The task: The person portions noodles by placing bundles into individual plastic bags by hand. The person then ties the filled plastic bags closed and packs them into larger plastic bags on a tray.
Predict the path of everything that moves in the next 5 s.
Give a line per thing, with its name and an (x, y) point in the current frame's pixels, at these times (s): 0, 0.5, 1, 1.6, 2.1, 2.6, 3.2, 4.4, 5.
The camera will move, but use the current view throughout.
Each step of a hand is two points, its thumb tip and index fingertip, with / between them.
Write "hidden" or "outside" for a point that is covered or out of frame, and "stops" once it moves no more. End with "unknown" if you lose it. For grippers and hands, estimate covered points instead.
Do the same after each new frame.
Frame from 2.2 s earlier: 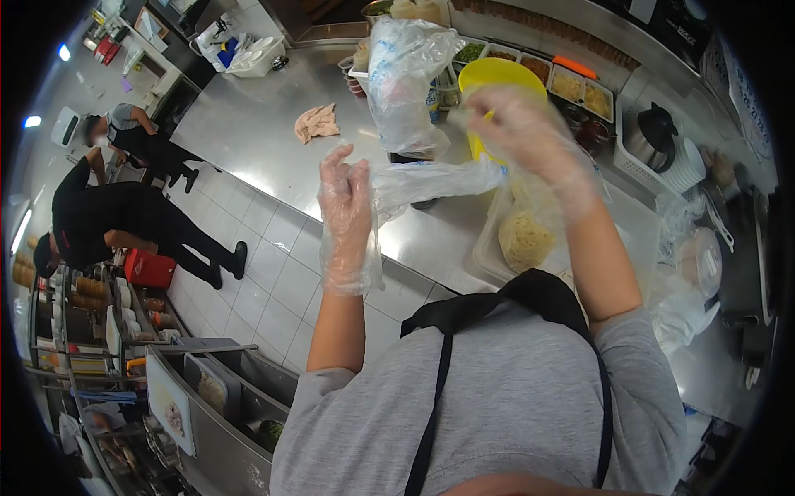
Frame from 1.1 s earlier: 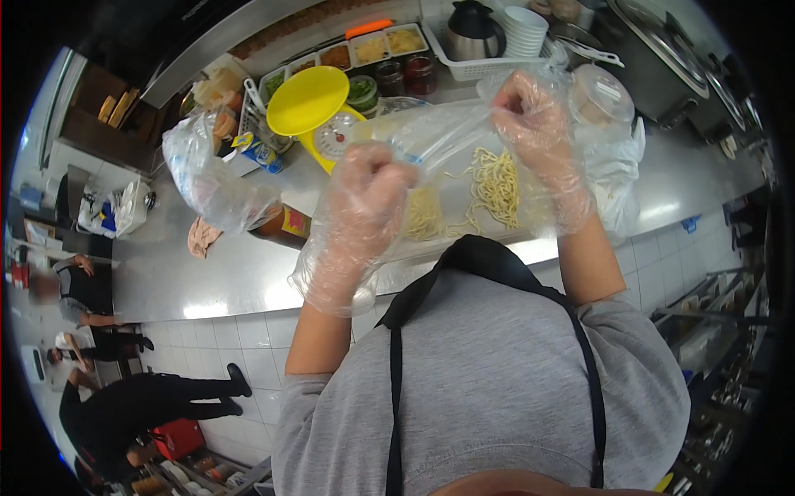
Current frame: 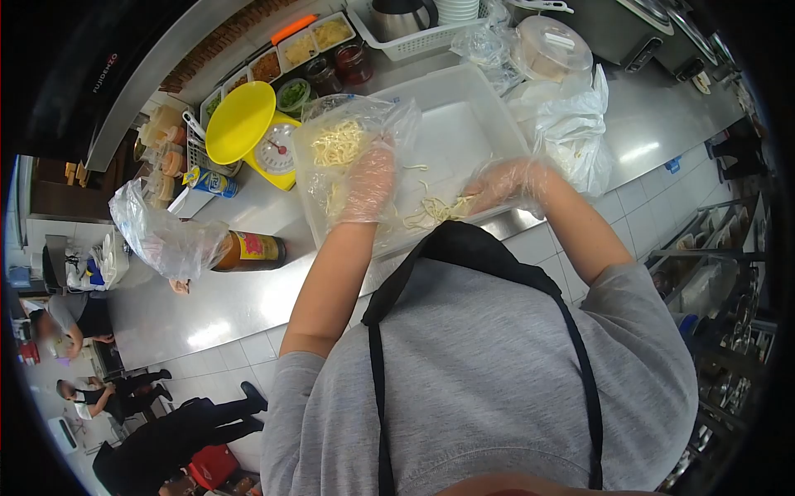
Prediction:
small clear plastic portion bag: (388, 130) (396, 135) (415, 136) (400, 133) (401, 135) (403, 138) (409, 152) (390, 138) (389, 138)
loose yellow noodles: (445, 208) (464, 168) (453, 170) (412, 131) (416, 133) (420, 137) (421, 156) (395, 143) (393, 144)
left hand: (387, 154)/(387, 135) (396, 154)/(407, 122) (443, 146)/(449, 104) (399, 123)/(377, 90) (396, 127)/(375, 90) (396, 130)/(378, 88) (406, 153)/(393, 114) (375, 139)/(352, 100) (378, 142)/(356, 106)
right hand: (477, 214)/(472, 202) (462, 161)/(446, 151) (431, 117)/(426, 119) (434, 189)/(428, 175) (471, 164)/(469, 154) (477, 209)/(490, 197) (391, 135)/(391, 101) (435, 192)/(433, 183) (445, 134)/(450, 128)

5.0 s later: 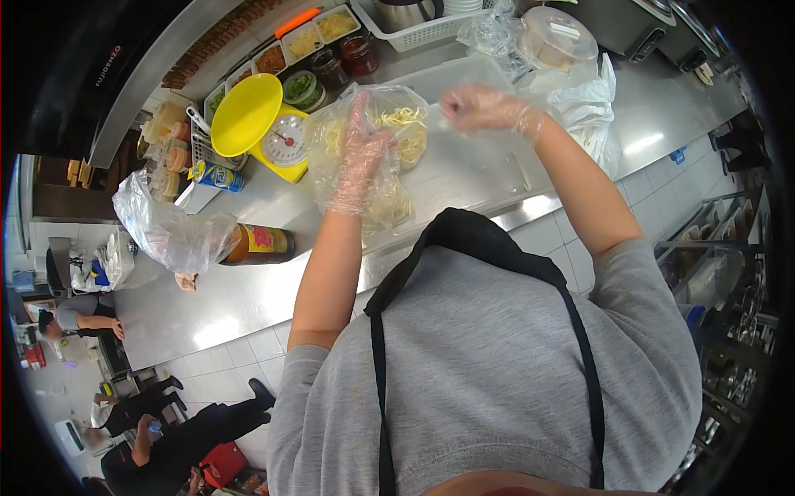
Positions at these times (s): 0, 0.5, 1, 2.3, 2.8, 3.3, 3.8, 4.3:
small clear plastic portion bag: (400, 126) (405, 127) (420, 119) (418, 118) (400, 151) (420, 113) (358, 179) (353, 172)
loose yellow noodles: (405, 131) (408, 133) (422, 123) (418, 126) (403, 161) (421, 122) (384, 151) (355, 176)
left hand: (389, 130)/(365, 94) (383, 122)/(377, 97) (391, 130)/(389, 94) (346, 233)/(337, 217) (403, 131)/(386, 99) (369, 186)/(350, 148) (371, 210)/(377, 192) (307, 178)/(299, 161)
right hand: (456, 122)/(461, 116) (422, 93)/(421, 82) (427, 84)/(429, 71) (415, 88)/(418, 80) (386, 99)/(377, 73) (425, 95)/(410, 81) (357, 187)/(348, 175) (591, 104)/(613, 85)

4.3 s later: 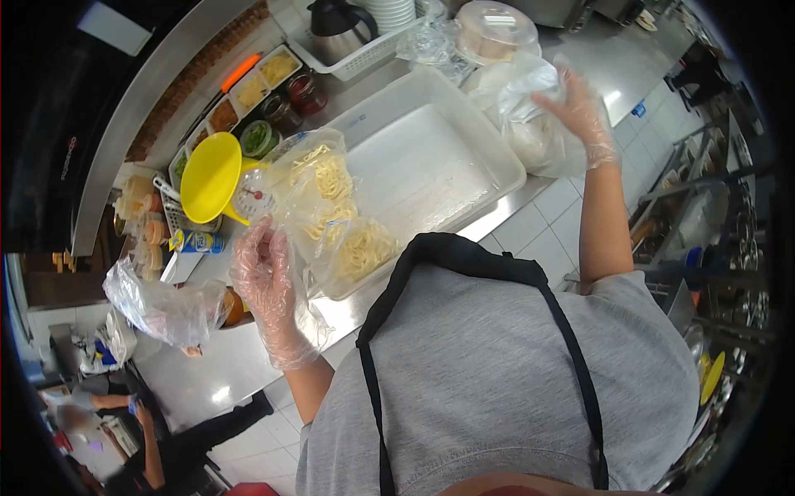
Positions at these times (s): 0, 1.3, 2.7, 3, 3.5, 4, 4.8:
white plastic carrier bag: (534, 118) (571, 107) (548, 125) (544, 128) (548, 140) (544, 132) (540, 140)
left hand: (281, 234)/(269, 220) (587, 113)/(581, 100) (509, 82)/(517, 76) (494, 90)/(499, 80) (548, 95)/(541, 85) (498, 74)/(488, 69) (521, 118)/(510, 94)
right hand: (540, 89)/(558, 64) (562, 119)/(560, 100) (588, 114)/(585, 108) (585, 118)/(584, 109) (557, 97)/(558, 93) (565, 96)/(568, 94) (546, 122)/(548, 84)

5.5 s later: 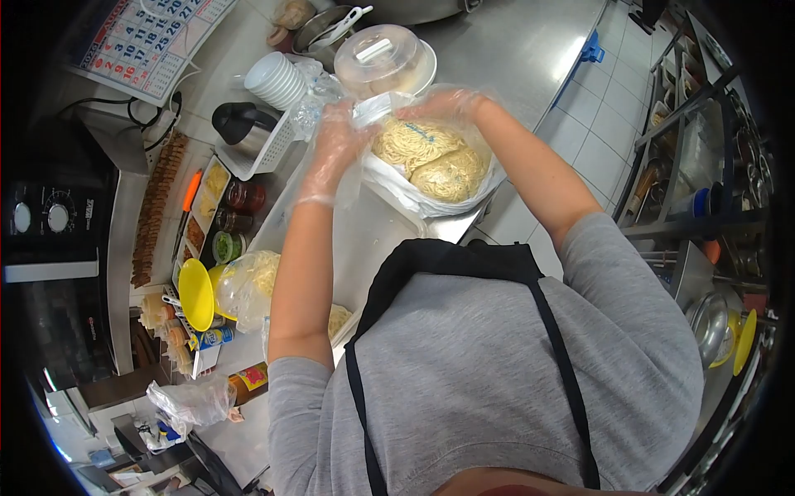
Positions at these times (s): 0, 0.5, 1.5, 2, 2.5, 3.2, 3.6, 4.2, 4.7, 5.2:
white plastic carrier bag: (422, 188) (424, 192) (423, 172) (436, 134) stops
large noodle pack with blue print: (414, 140) (414, 140) (426, 118) (423, 130) (258, 163) (332, 239) stops
large clear noodle pack: (450, 175) (450, 175) (450, 175) (450, 175) (450, 175) (471, 131) (473, 132) (366, 116) (345, 135) (390, 169)
left hand: (381, 128)/(355, 98) (396, 99)/(397, 98) (392, 106)/(379, 88) (371, 100)/(395, 102) (214, 176)/(218, 162) (438, 136)/(410, 114) (450, 107)/(440, 120) (340, 122)/(325, 114) (320, 149)/(310, 140) (239, 311)/(198, 300)
right hand: (399, 116)/(417, 121) (438, 113)/(445, 108) (430, 77)/(447, 80) (401, 84)/(413, 69) (279, 210)/(242, 131) (498, 114)/(505, 108) (502, 114)/(511, 113) (394, 94)/(406, 50) (360, 99)/(356, 52) (379, 126)/(370, 91)

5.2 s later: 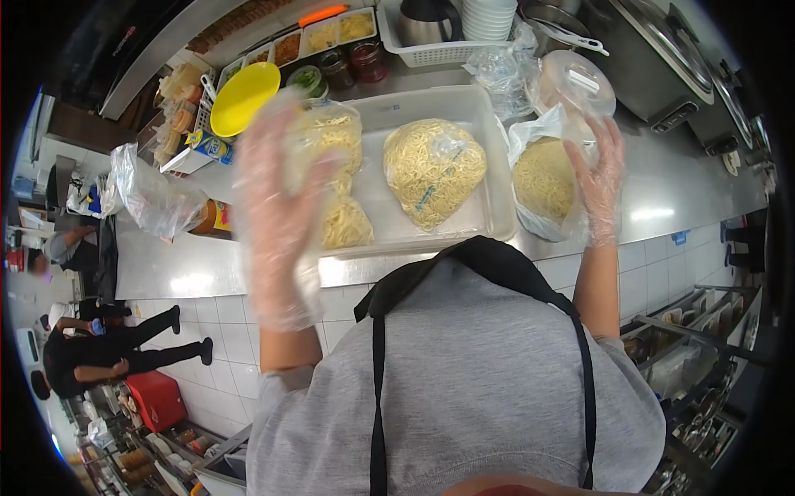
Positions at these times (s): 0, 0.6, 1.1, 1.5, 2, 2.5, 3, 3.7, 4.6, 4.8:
small clear bag of noodles: (335, 139) (334, 148) (411, 137) (422, 128) (426, 140) (434, 132) (433, 145) (436, 131) (436, 144) (432, 147)
large clear noodle pack: (547, 179) (583, 181) stops
left hand: (335, 155)/(302, 101) (272, 219)/(224, 178) (361, 96)/(352, 72) (442, 126)/(406, 78) (420, 113)/(416, 86) (417, 82)/(410, 65) (447, 98)/(451, 88) (444, 117)/(445, 97) (432, 121)/(439, 107) (427, 111)/(433, 100)
right hand: (568, 144)/(587, 117) (318, 123)/(313, 93) (373, 71)/(373, 66) (394, 97)/(399, 90) (462, 84)/(450, 59) (398, 74)/(383, 58) (425, 33)/(419, 60) (451, 78)/(427, 68) (439, 144)/(440, 115) (434, 129)/(435, 113)

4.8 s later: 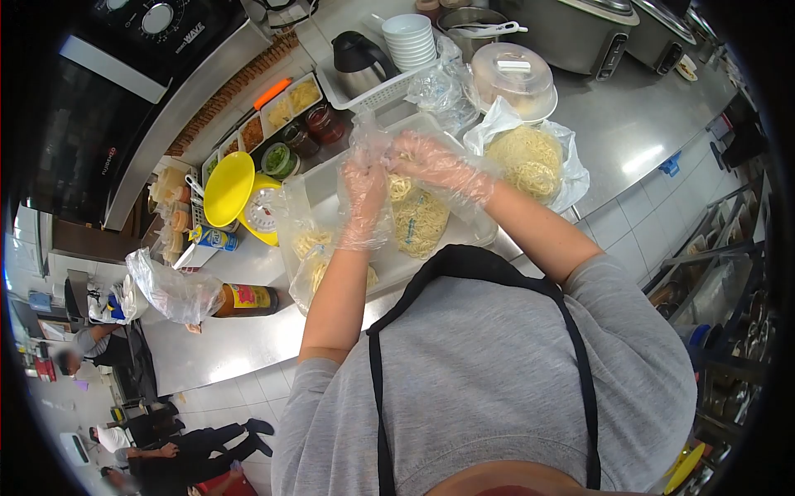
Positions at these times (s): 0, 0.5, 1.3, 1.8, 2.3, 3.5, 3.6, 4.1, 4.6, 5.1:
small clear bag of noodles: (399, 182) (398, 185) (401, 179) (406, 179) (402, 185) (367, 119) (369, 125) (381, 153) (380, 140) (410, 160)
left hand: (380, 154)/(381, 142) (368, 136)/(369, 128) (395, 163)/(387, 149) (395, 162)/(384, 141) (398, 167)/(401, 165) (328, 107)/(349, 116) (363, 112)/(370, 121) (313, 120)/(332, 133) (326, 121)/(341, 132) (403, 149)/(396, 134)
right hand: (388, 167)/(387, 153) (378, 151)/(370, 152) (386, 125)/(356, 124) (378, 136)/(382, 137) (375, 99)/(379, 129) (347, 140)/(362, 74) (329, 155)/(327, 93) (398, 126)/(411, 85) (367, 165)/(378, 109) (422, 69)/(409, 90)

